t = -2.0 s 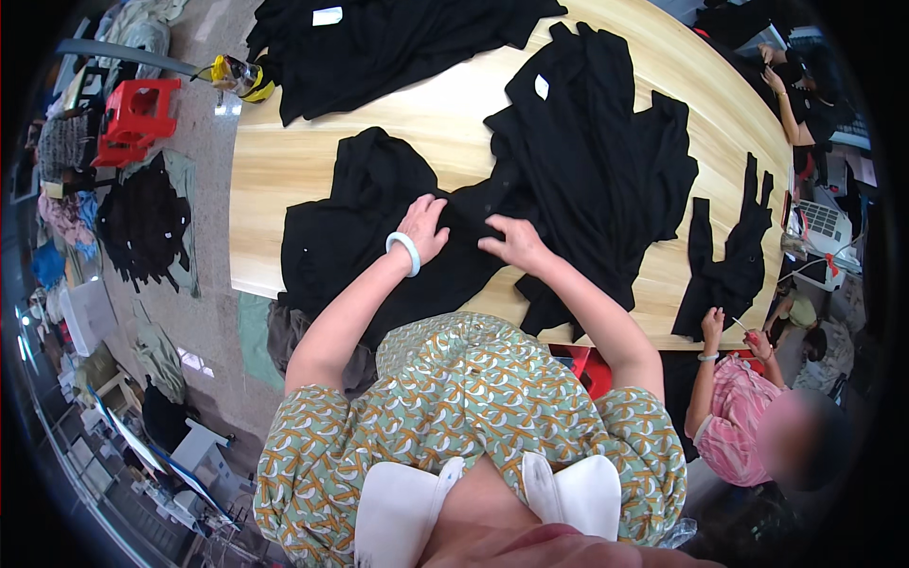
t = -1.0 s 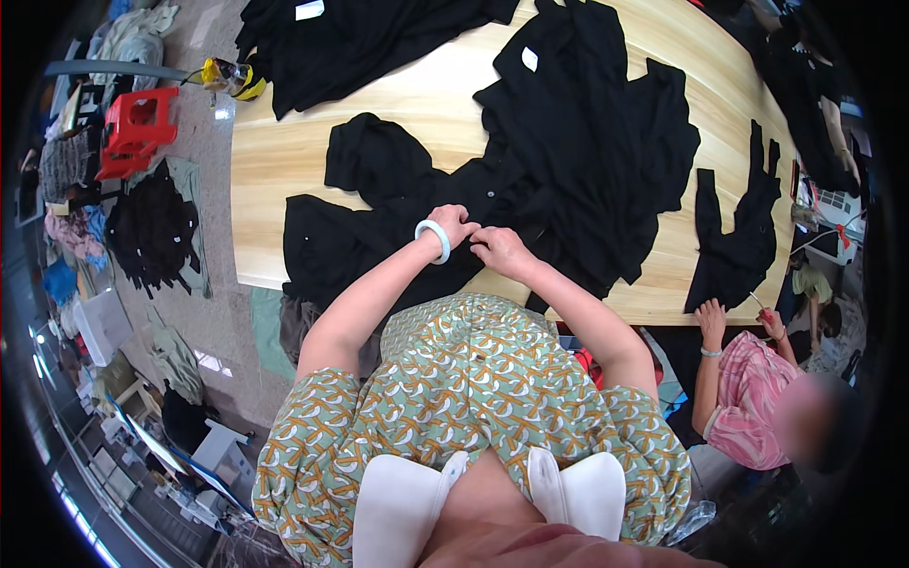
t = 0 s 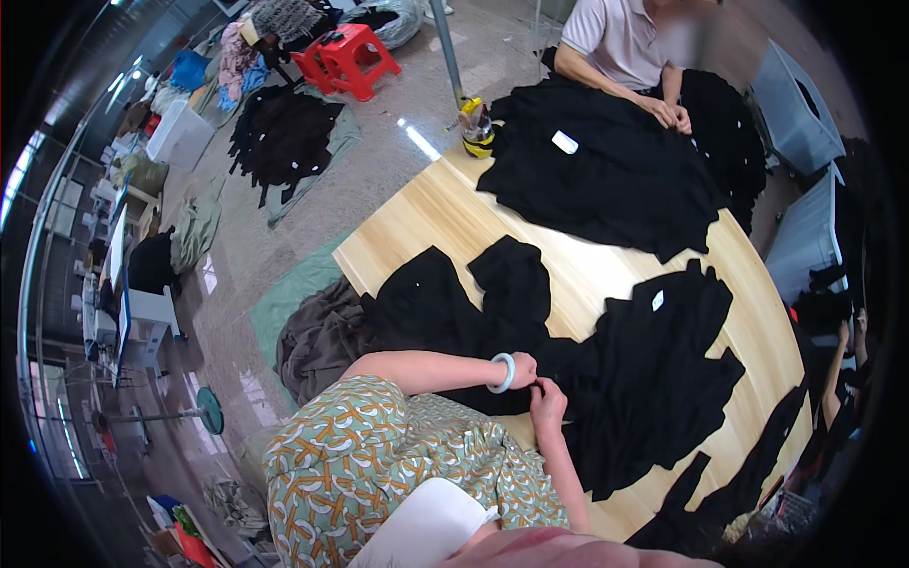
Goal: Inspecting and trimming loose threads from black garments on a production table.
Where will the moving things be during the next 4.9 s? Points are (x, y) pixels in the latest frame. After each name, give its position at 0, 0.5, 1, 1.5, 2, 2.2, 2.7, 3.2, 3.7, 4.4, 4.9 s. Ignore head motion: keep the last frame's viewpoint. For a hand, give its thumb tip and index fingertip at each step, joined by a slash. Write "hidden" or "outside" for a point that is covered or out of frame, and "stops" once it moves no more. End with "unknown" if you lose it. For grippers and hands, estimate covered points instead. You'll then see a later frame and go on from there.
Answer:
black buttoned shirt: (476, 329) (478, 331) (481, 338) (488, 326) stops
left hand: (532, 376)/(528, 377) (530, 380)/(527, 377) (527, 385)/(527, 383) (508, 372)/(504, 368) (535, 378)/(525, 377) (535, 375)/(529, 375) (536, 380)/(534, 375) (530, 375)/(531, 373) (505, 375)/(506, 371) (538, 392)/(531, 392) (538, 378)/(538, 370)
right hand: (536, 386)/(537, 381) (536, 382)/(537, 379) (537, 388)/(537, 384) (526, 398)/(531, 395) (534, 398)/(534, 392) (537, 391)/(539, 386) (543, 388)/(546, 382) (541, 386)/(543, 384) (522, 398)/(527, 392) (539, 405)/(539, 401) (542, 393)/(542, 389)

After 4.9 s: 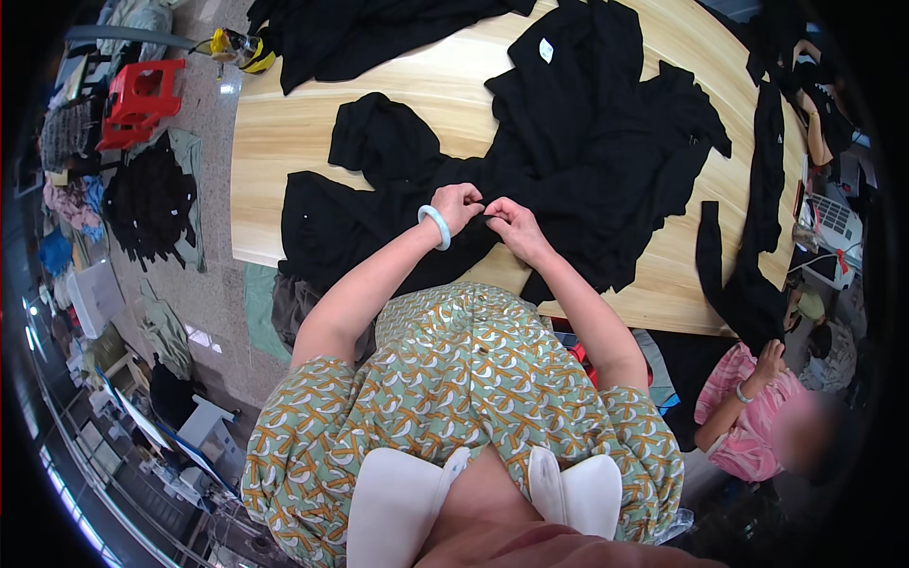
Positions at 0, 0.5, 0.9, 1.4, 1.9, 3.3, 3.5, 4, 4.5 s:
black buttoned shirt: (395, 197) (395, 201) (398, 197) (394, 203) (395, 201) (465, 127) (499, 127) outside hidden
black buttoned shirt: hidden hidden hidden hidden hidden (431, 268) (431, 268) (461, 228) (460, 230)
left hand: (477, 208)/(472, 200) (469, 200)/(469, 201) (472, 205)/(471, 208) (474, 219)/(473, 214) (470, 213)/(472, 213) (424, 70)/(472, 69) (486, 126)/(520, 141) (437, 232)/(425, 223) (434, 249)/(425, 226)
right hand: (490, 222)/(487, 217) (482, 212)/(481, 207) (487, 216)/(487, 212) (488, 220)/(488, 220) (488, 224)/(486, 219) (504, 205)/(546, 107) (479, 241)/(481, 192) unknown

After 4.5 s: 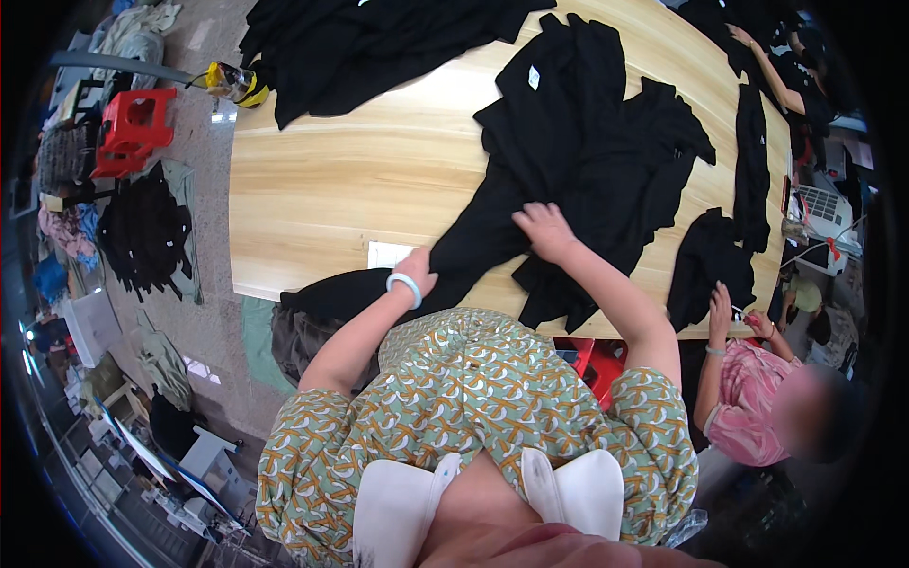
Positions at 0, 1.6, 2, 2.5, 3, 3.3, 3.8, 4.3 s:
black buttoned shirt: (457, 258) (429, 237) (415, 241) (405, 248) (371, 264) (379, 261) stops
left hand: (431, 278)/(421, 256) (370, 291)/(367, 262) (475, 252)/(456, 247) (466, 202)/(460, 206) (469, 199)/(461, 209) (470, 220)/(462, 215) (467, 218)/(463, 214) (451, 245)/(453, 237)
right hand: (533, 236)/(523, 218) (481, 256)/(480, 247) (471, 273)/(469, 266) (483, 227)/(477, 218) (478, 213)/(473, 201) (478, 220)/(474, 213) (476, 218)/(474, 214) (462, 242)/(462, 234)

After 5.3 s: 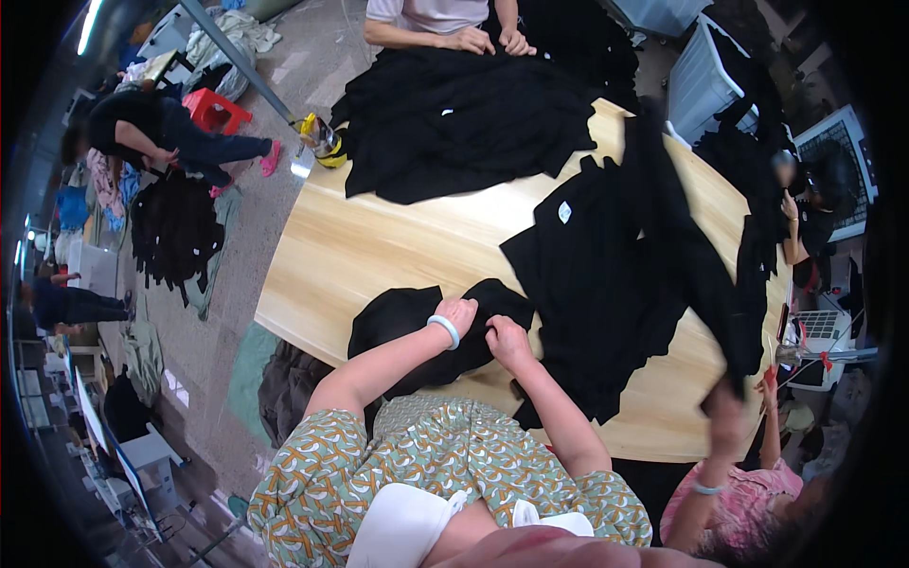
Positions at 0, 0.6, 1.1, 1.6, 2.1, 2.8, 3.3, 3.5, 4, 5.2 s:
left hand: (473, 310)/(467, 310) (486, 312)/(479, 320) (487, 328)/(482, 323) (481, 323)/(482, 322) (460, 329)/(455, 331) (469, 341)/(471, 326) (485, 317)/(479, 320) (482, 311)/(482, 328) (490, 331)/(489, 335) (488, 309)/(486, 308)
right hand: (494, 329)/(492, 324) (490, 324)/(491, 318) (496, 326)/(497, 324) (497, 326)/(497, 325) (482, 338)/(486, 334) (470, 365)/(479, 357) (497, 341)/(500, 334) (496, 338)/(498, 329) (501, 341)/(499, 333) (497, 325)/(497, 318)

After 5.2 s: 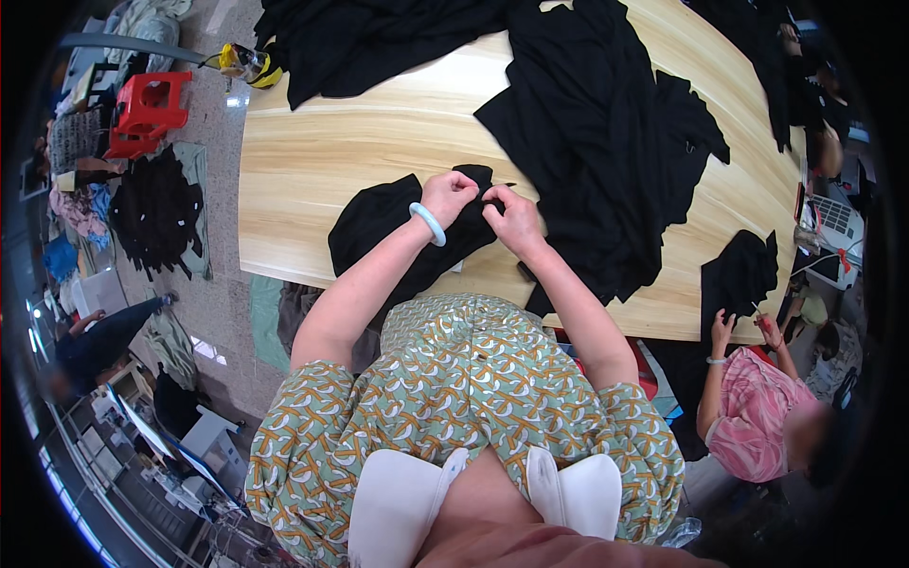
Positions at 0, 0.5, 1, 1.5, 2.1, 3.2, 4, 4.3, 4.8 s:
black buttoned shirt: (403, 227) (404, 228) (406, 225) (407, 226) (456, 233) outside hidden hidden hidden
pile of black shirts: (599, 153) (599, 153) (599, 153) (599, 153) (599, 153) (599, 153) (567, 157) (489, 173) (454, 204)
left hand: (475, 189)/(473, 188) (474, 200)/(475, 201) (484, 213)/(480, 208) (478, 208)/(479, 205) (455, 260)/(450, 200) (396, 204)/(394, 195) (428, 216)/(426, 208) (462, 200)/(462, 175) (448, 231)/(439, 217)
right hand: (489, 206)/(487, 197) (487, 210)/(485, 203) (489, 211)/(488, 205) (491, 215)/(491, 209) (538, 212)/(523, 202) outside (568, 180)/(583, 152) (493, 230)/(480, 208) (540, 183)/(541, 182)

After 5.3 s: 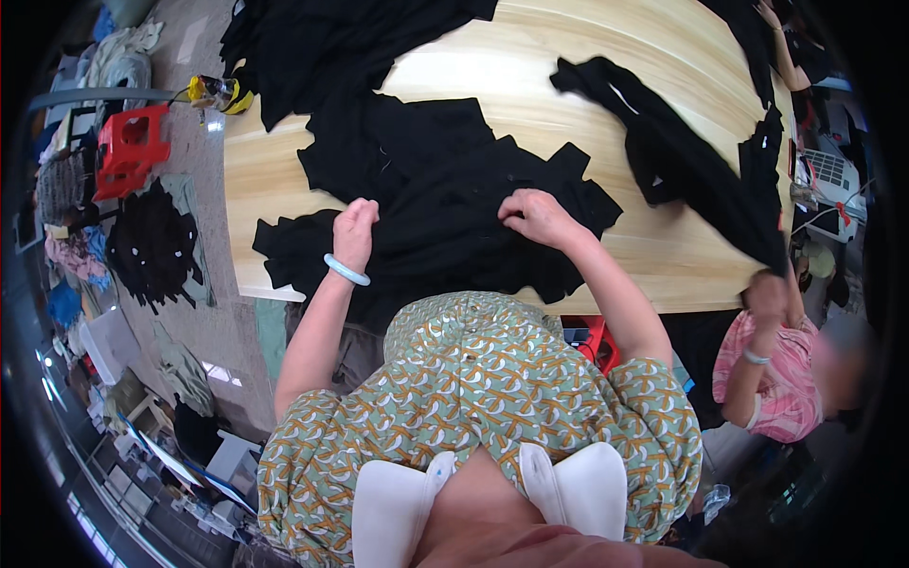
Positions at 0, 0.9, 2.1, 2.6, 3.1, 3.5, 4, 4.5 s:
pile of black shirts: (433, 206) (430, 204) (447, 204) (464, 192) (466, 214) (439, 207) (432, 204) (414, 207)
left hand: (376, 205)/(377, 222) (454, 217)/(445, 209) (454, 222)/(447, 223) (435, 223)/(436, 219) (451, 233)/(453, 226) (452, 245)/(437, 237) (474, 203)/(466, 205) (488, 208)/(483, 209)
right hand: (504, 226)/(503, 214) (467, 233)/(465, 231) (468, 226)/(471, 226) (456, 232)/(457, 232) (484, 233)/(486, 220) (500, 254)/(504, 249) (495, 227)/(491, 225) (496, 220)/(493, 213)

